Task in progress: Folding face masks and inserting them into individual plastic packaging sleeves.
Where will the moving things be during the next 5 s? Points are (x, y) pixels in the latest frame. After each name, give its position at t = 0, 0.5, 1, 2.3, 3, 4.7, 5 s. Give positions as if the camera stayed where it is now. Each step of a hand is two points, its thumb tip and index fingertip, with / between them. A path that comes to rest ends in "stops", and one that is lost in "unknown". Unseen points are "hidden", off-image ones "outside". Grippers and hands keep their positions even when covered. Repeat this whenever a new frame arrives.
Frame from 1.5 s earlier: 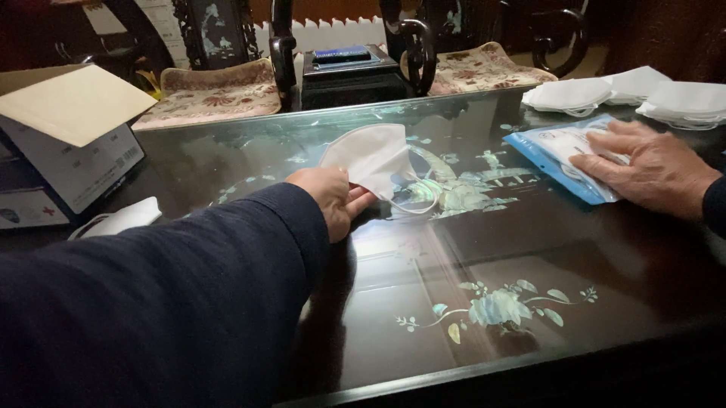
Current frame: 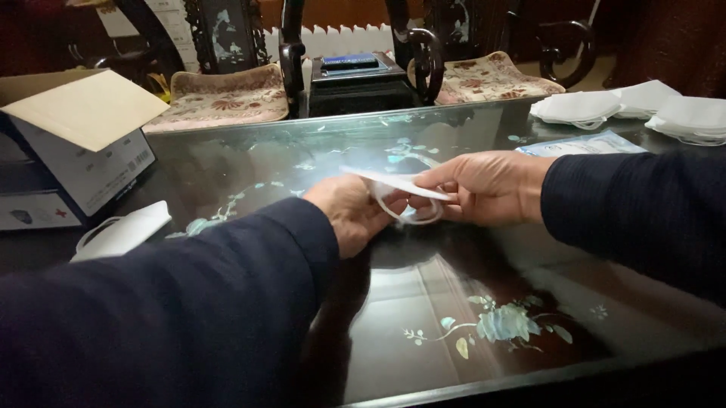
white folded face mask: (395, 184) (398, 189) (418, 180) hidden hidden hidden hidden
white folded face mask: (123, 233) (123, 233) (123, 233) (123, 233) (123, 233) (413, 171) (405, 167)
blue and white plastic mask sleeve: (584, 147) (584, 147) (501, 175) (469, 205) (486, 196) (602, 176) (600, 165)
left hand: (371, 177)/(380, 182) (413, 216)/(385, 209) (406, 179)/(404, 178) (447, 191)/(431, 185) (375, 202)/(362, 196) (359, 185)/(381, 175) (368, 180)/(378, 179)
right hand: (409, 180)/(406, 186) (519, 152)/(536, 147) (508, 167)/(508, 174) (464, 175)/(451, 157) (488, 187)/(484, 174) (600, 166)/(607, 182) (596, 146)/(604, 129)

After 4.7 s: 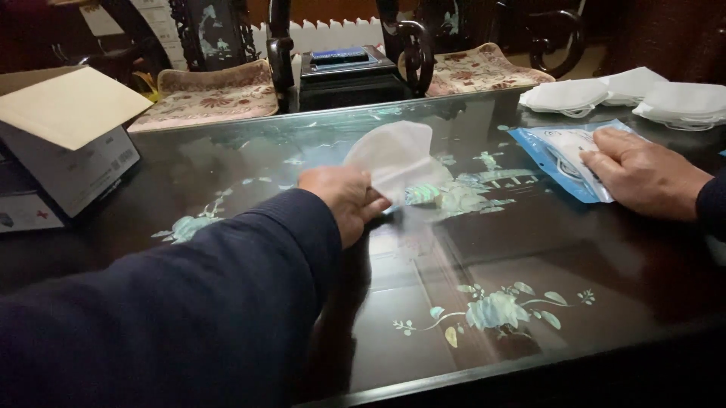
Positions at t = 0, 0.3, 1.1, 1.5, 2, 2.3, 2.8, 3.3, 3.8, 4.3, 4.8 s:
white folded face mask: (391, 158) (384, 154) (384, 143) (395, 166) (387, 185) (394, 183) (442, 178) (387, 192) hidden hidden hidden
blue and white plastic mask sleeve: (576, 158) (564, 141) (564, 141) (564, 141) (564, 141) (564, 141) (468, 159) (416, 200) (436, 199) (439, 202) (445, 200)
left hand: (345, 177)/(367, 166) (354, 172)/(365, 171) (384, 178)/(392, 185) (376, 182)/(386, 184) (370, 153)/(382, 170) (373, 172)/(380, 176) (425, 170)/(435, 167) (386, 182)/(406, 161) (412, 184)/(409, 192) (404, 181)/(383, 177) (410, 195)/(386, 194)
right hand: (583, 152)/(590, 168) (576, 131)/(585, 114) (402, 173)/(408, 172) (408, 163)/(408, 165) (404, 166)/(412, 155) (541, 158)/(563, 142) (490, 142)/(489, 158) (415, 151)/(431, 173) (438, 165)/(437, 142) (430, 182)/(423, 156) (432, 168)/(430, 162)

